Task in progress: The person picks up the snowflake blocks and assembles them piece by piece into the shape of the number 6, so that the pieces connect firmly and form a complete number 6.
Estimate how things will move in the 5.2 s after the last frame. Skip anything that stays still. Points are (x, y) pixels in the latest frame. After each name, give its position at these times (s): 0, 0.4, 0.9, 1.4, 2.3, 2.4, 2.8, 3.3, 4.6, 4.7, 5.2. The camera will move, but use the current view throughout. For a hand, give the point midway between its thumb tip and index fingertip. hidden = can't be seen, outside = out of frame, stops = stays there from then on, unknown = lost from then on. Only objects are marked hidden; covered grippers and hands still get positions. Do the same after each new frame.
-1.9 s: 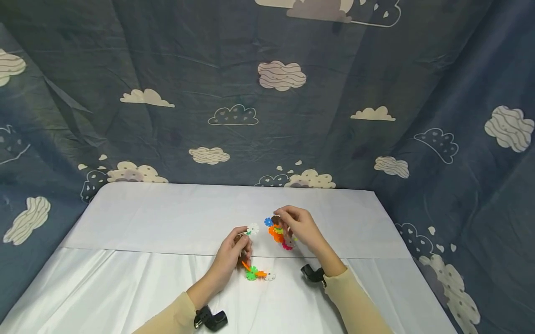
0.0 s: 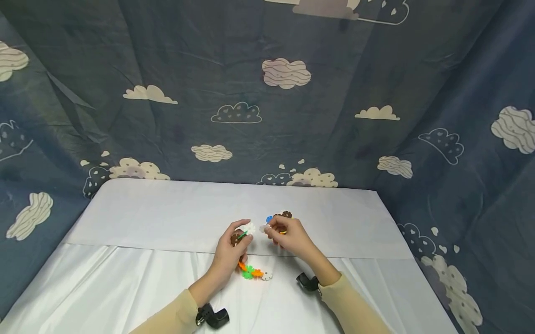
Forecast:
white snowflake block: (264, 228) (260, 231) (257, 232) (246, 226) (243, 228) (243, 227) (243, 226) (243, 228) (252, 230) stops
white snowflake block: (290, 243) (290, 243) (290, 243) (290, 243) (290, 243) (290, 243) (286, 242) (285, 236) (264, 232) (263, 232) (259, 236)
left hand: (259, 227) (260, 227) (260, 228) (251, 221) (249, 224) (249, 223) (250, 224) (255, 224) (262, 231) stops
right hand: (273, 231) (269, 232) (267, 234) (288, 215) (301, 241) (300, 242) (295, 244) (294, 236) (275, 231) stops

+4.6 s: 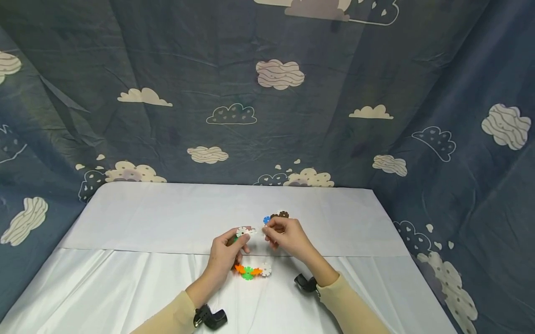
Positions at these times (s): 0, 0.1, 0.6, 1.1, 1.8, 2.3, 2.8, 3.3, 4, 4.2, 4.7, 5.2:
curved chain of snowflake blocks: (238, 267) (238, 267) (238, 268) (238, 268) (237, 265) (246, 264) (252, 259) (248, 265) (248, 265) (248, 265) (247, 266) (246, 273)
white snowflake block: (249, 230) (250, 230) (248, 231) (249, 230) (246, 227) (239, 225) hidden hidden hidden hidden hidden hidden
white snowflake block: (261, 232) (260, 232) (256, 236) (255, 232) (253, 224) (243, 221) hidden hidden hidden hidden (238, 227) (245, 230)
white snowflake block: hidden hidden hidden hidden hidden hidden hidden hidden (287, 231) (287, 231) (290, 228) (276, 225)
left hand: (259, 231) (259, 231) (258, 232) (257, 231) (247, 226) (242, 222) (251, 224) (248, 223) (244, 223) (245, 224) (249, 226) (255, 230)
right hand: (271, 231) (271, 231) (268, 233) (266, 232) (273, 254) (281, 247) (283, 233) (284, 232) (298, 229) (294, 230) (298, 228) (286, 228)

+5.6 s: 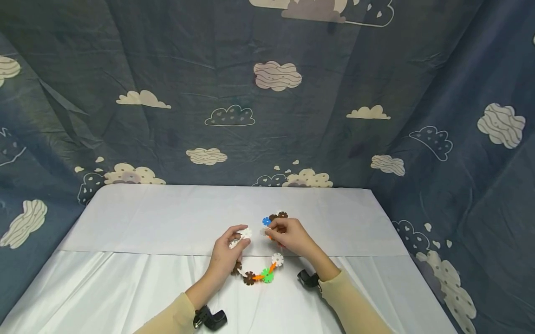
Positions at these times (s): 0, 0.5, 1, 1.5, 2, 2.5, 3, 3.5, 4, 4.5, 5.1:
curved chain of snowflake blocks: (246, 276) (245, 279) (243, 284) (246, 281) (247, 267) stops
white snowflake block: (247, 233) (250, 236) (250, 239) (246, 235) (230, 232) hidden hidden hidden hidden hidden hidden
white snowflake block: (264, 231) (258, 236) (256, 239) (255, 235) (234, 227) (237, 225) (242, 225) (247, 227) (250, 231) (251, 233) hidden
yellow snowflake block: (290, 236) (290, 236) (290, 236) (290, 236) (290, 236) (290, 233) (290, 233) (272, 225) (264, 229) (258, 230) (256, 232)
left hand: (257, 232) (260, 235) (261, 238) (258, 234) (243, 229) (248, 225) (253, 227) (259, 232) stops
right hand: (274, 233) (268, 237) (266, 240) (270, 230) (293, 218) (299, 234) (298, 231) (282, 225) (275, 230) (270, 231) (268, 233)

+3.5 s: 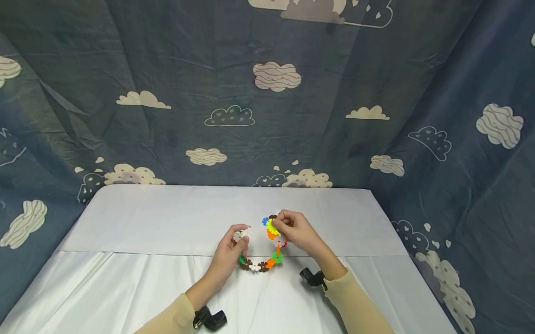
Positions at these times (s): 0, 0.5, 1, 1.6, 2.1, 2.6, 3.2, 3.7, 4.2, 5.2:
yellow snowflake block: (272, 225) (264, 229) (258, 230) (256, 232) (254, 233) (255, 232) (255, 230) (250, 230) stops
pink snowflake block: (283, 242) (283, 242) (283, 242) (283, 242) (283, 242) (283, 242) (283, 242) (283, 242) (284, 237) (261, 231)
right hand: (281, 225) (274, 230) (270, 231) (268, 233) (265, 235) (264, 232) (279, 215) (294, 224) (291, 238) (270, 234)

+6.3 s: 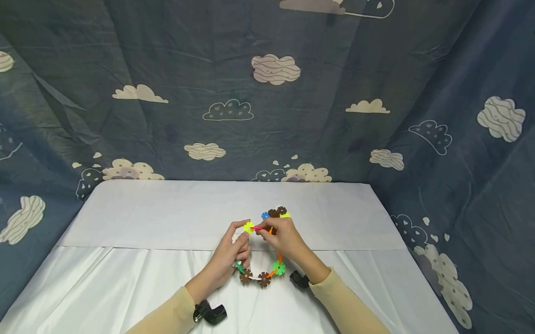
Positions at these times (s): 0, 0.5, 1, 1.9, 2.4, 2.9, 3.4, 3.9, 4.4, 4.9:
yellow snowflake block: (249, 227) (249, 229) (245, 234) (244, 234) (241, 231) (240, 230) (240, 230) (241, 232) (238, 235) (233, 237)
pink snowflake block: (258, 228) (258, 229) (254, 233) (256, 238) (252, 234) (251, 231) (250, 230) (252, 231) (249, 233) (243, 233)
brown snowflake block: (273, 213) (273, 213) (273, 213) (272, 214) (273, 218) (262, 229) (259, 229) (259, 231) (256, 232) (250, 229)
right hand: (265, 230) (266, 226) (287, 214) (280, 213) (281, 220) (271, 232) (266, 233) (267, 232) (294, 209) (290, 214)

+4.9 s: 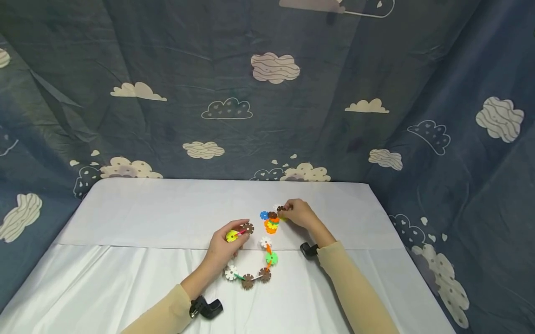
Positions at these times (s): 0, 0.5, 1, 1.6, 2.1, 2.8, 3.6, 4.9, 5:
curved chain of snowflake blocks: (247, 280) (248, 278) (249, 277) (249, 275) (249, 272) (249, 269) (249, 270) (232, 255) (232, 256)
yellow snowflake block: (232, 236) (228, 234) (227, 234) (227, 234) (224, 232) (225, 230) (224, 231) (243, 215) (244, 217)
pink snowflake block: (242, 232) (238, 229) (237, 229) (236, 228) (233, 227) (233, 227) (233, 227) (249, 222) (250, 224)
brown snowflake block: (281, 209) (266, 220) (254, 228) (251, 226) (249, 224) (250, 224) (250, 226) (254, 238) (254, 240)
left hand: (257, 227) (253, 224) (253, 224) (252, 222) (248, 220) (249, 220) (250, 219) (237, 215) (238, 216)
right hand: (289, 213) (273, 224) (261, 230) (261, 225) (266, 230) (268, 227) (265, 226) (265, 246) (266, 249)

